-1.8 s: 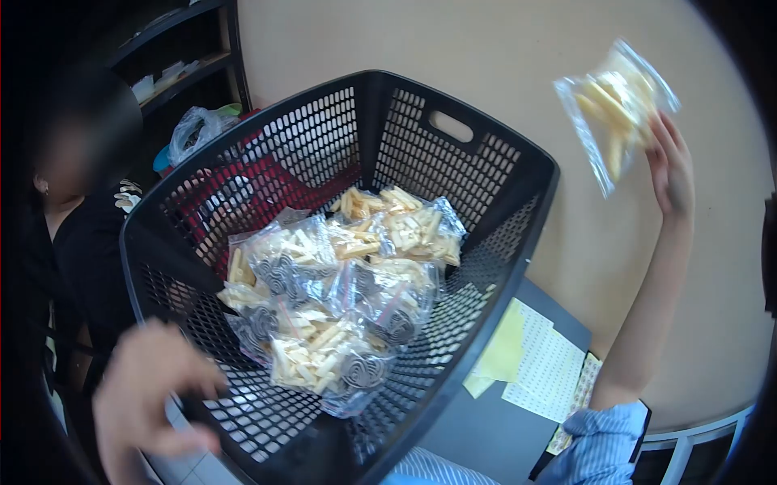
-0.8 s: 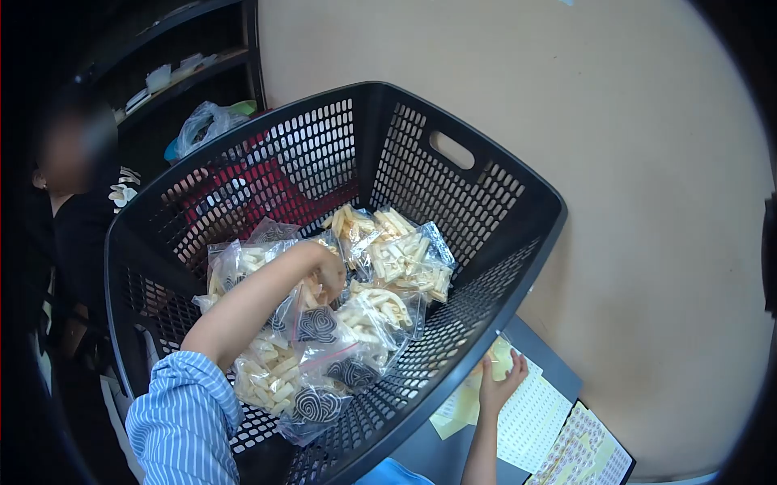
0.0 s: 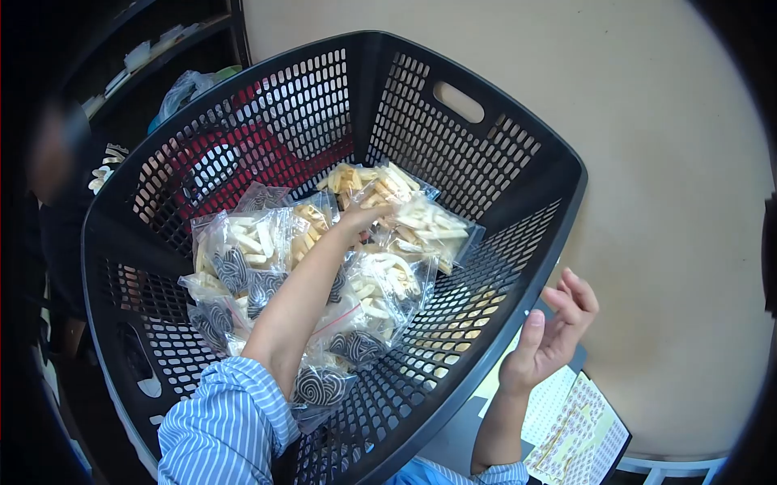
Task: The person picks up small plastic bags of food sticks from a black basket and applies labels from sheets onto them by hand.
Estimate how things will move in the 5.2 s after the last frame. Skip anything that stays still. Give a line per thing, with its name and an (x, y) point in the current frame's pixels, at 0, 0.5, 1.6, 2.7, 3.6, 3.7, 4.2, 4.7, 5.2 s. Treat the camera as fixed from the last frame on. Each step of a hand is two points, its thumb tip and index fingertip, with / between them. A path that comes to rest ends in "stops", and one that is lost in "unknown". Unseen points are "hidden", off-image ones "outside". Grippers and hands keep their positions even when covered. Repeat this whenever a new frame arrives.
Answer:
bunch of clear bags of food sticks: (362, 186) (358, 191) (361, 161) (358, 150) (517, 4) (667, 55) (604, 333) (497, 296) (490, 314)
clear zip bag of yellow food sticks: hidden hidden hidden hidden hidden hidden hidden (523, 307) (552, 356)
left hand: (390, 212)/(364, 201) (374, 186)/(367, 204) (377, 174)/(372, 171) (366, 163)/(344, 151) (534, 12)/(537, 26) (651, 49)/(642, 58) (613, 343)/(612, 327) (503, 321)/(475, 284) (499, 399)/(523, 364)
right hand: (540, 311)/(550, 295) (525, 312)/(519, 289) (528, 313)/(512, 294) (527, 315)/(512, 298) (719, 173)/(671, 139) unknown

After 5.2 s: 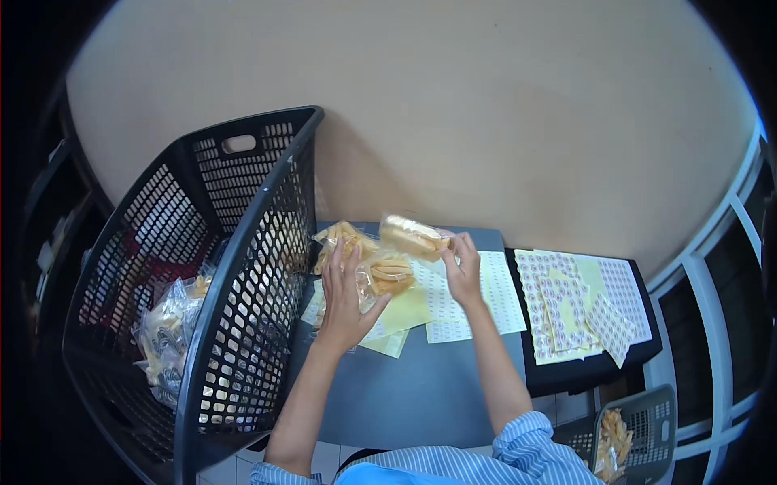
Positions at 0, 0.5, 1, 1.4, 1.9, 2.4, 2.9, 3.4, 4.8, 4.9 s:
clear bag of yellow food sticks: (344, 300) (344, 300) (344, 300) (344, 300) (344, 300) (344, 300) (344, 300) (344, 300) (332, 314) (322, 312)
clear zip bag of yellow food sticks: (414, 236) (420, 365) (436, 392) (454, 387) (457, 379) (460, 363) (461, 393) (454, 403) (443, 396) (443, 396)
partly used yellow sheet of white labels: (391, 309) (391, 309) (391, 309) (391, 309) (391, 309) (391, 309) (391, 309) (391, 309) (389, 328) (389, 332)
left hand: (387, 297)/(358, 247) (415, 343)/(415, 328) (449, 371)/(436, 342) (468, 371)/(449, 334) (468, 361)/(443, 327) (456, 348)/(433, 310) (463, 381)/(463, 344) (432, 366)/(428, 331) (393, 336)/(381, 310) (387, 321)/(370, 296)
right hand: (441, 247)/(442, 233) (434, 330)/(440, 304) (459, 369)/(459, 359) (478, 370)/(480, 363) (486, 358)/(488, 350) (487, 338)/(489, 335) (481, 381)/(481, 374) (469, 367)/(469, 366) (397, 330)/(399, 290) (398, 334)/(399, 291)

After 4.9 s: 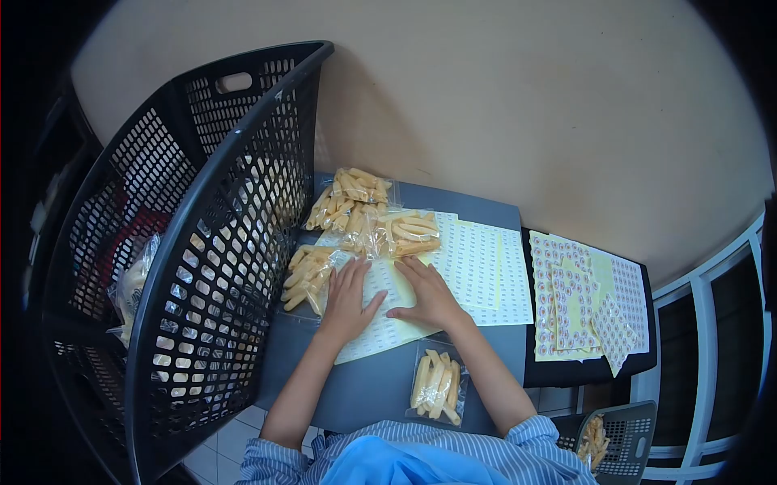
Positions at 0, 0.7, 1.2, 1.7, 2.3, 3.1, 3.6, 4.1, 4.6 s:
clear zip bag of yellow food sticks: (437, 384) (437, 384) (437, 384) (437, 384) (437, 384) (437, 384) (435, 381) (469, 400) (457, 374)
partly used yellow sheet of white labels: (384, 308) (383, 311) (388, 313) (393, 323) (396, 328) (397, 313) stops
left hand: (382, 297)/(367, 265) (380, 288)/(365, 260) (382, 274)/(375, 260) (392, 278)/(390, 267) (398, 280)/(397, 271) (388, 366)/(381, 342) (446, 405)/(425, 375) (479, 420)/(473, 377) (469, 388)/(469, 355)
right hand: (393, 313)/(401, 263) (390, 303)/(397, 260) (397, 292)/(398, 259) (404, 277)/(403, 268) (407, 277)/(409, 271) unknown

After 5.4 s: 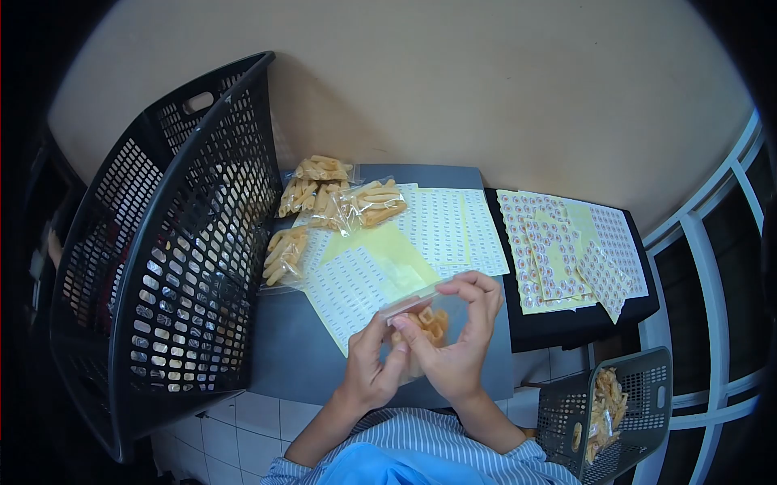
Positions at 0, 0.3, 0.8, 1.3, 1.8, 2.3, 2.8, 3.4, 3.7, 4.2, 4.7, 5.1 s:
clear zip bag of yellow food sticks: (420, 330) (414, 339) (408, 337) (404, 334) (404, 324) (404, 326) (453, 330) (441, 318) (440, 318) (438, 319) (443, 320) (449, 334)
small white label sticker: (395, 320) (377, 312) (372, 313) hidden hidden hidden (426, 345) hidden hidden hidden hidden hidden
left hand: (408, 336)/(412, 300) (380, 310)/(403, 300) (370, 312)/(394, 304) (378, 308)/(397, 301) (386, 294)/(403, 292) (381, 295)/(400, 293) (440, 310)/(446, 300) (437, 293)/(439, 286) (434, 289)/(435, 287) (431, 292)/(434, 286) (437, 293)/(440, 287) (440, 307)/(445, 300)
right hand: (401, 320)/(440, 289) (421, 321)/(468, 273) (445, 304)/(470, 263) (443, 307)/(459, 261) (441, 297)/(456, 255) (452, 300)/(466, 268) (462, 302)/(463, 292) (446, 289)/(444, 275) (441, 290)/(440, 277) (443, 279)/(444, 276) (444, 288)/(446, 279) (454, 295)/(460, 285)

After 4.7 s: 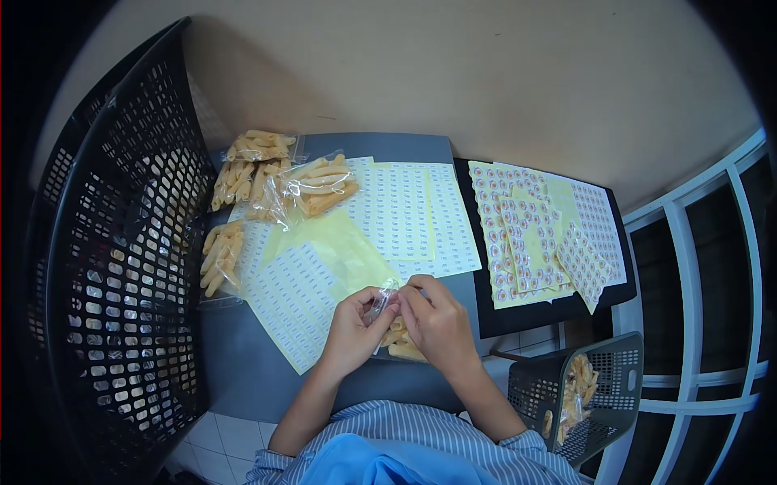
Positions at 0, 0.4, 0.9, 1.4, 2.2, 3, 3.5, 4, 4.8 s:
clear zip bag of yellow food sticks: (403, 332) (411, 359) (407, 379) (399, 373) (404, 356) stops
partly used yellow sheet of white labels: (313, 283) (313, 283) (313, 283) (313, 283) (313, 283) (313, 283) (313, 283) (305, 300) (316, 308)
full sheet of white labels: (395, 212) (395, 212) (395, 212) (395, 212) (398, 212) (399, 201) (398, 191) stops
left hand: (395, 308)/(398, 299) (398, 338)/(404, 328) (387, 363)/(394, 351) (390, 335)/(390, 328) (416, 202)/(403, 165) (409, 193)/(387, 142) (282, 268)/(267, 239) (305, 317)/(273, 275) (304, 293)/(281, 259)
right hand: (403, 305)/(406, 295) (414, 323)/(421, 315) (473, 322)/(461, 332) (469, 319)/(468, 314) (490, 289)/(493, 283) (412, 166)/(428, 143) (387, 204)/(391, 179) (333, 338)/(328, 293) (353, 332)/(342, 276)

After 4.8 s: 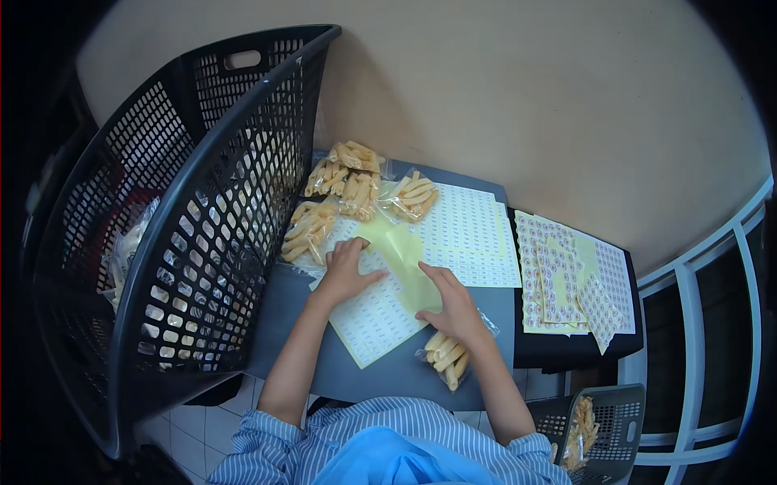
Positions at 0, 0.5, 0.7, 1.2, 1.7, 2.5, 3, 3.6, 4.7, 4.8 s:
clear zip bag of yellow food sticks: (452, 353) (452, 353) (452, 353) (452, 353) (454, 349) (447, 339) (448, 350) (472, 360) (459, 330) (461, 330)
partly used yellow sheet of white labels: (381, 298) (383, 306) (382, 309) (382, 320) (383, 290) stops
small white label sticker: hidden hidden hidden hidden hidden (442, 307) (436, 326) (477, 322) (455, 295) (456, 293)
small white label sticker: hidden hidden hidden (399, 284) (529, 341) (495, 302) (515, 299) (553, 324) (568, 281) (569, 283)
left hand: (382, 278)/(367, 247) (371, 274)/(367, 237) (372, 286)/(366, 232) (368, 294)/(361, 237) (457, 350)/(459, 308) (449, 334)/(451, 311) (441, 333)/(449, 319) (482, 352)/(478, 327) (472, 326)/(457, 302) (472, 326)/(457, 303)
right hand: (421, 316)/(424, 267) (380, 270)/(382, 254) (379, 273)/(382, 260) (395, 294)/(402, 282) (479, 371)/(530, 344) (473, 324)/(480, 315) (469, 338)/(511, 305) (514, 345)/(553, 328) (545, 302)/(569, 282) (545, 299)/(568, 283)

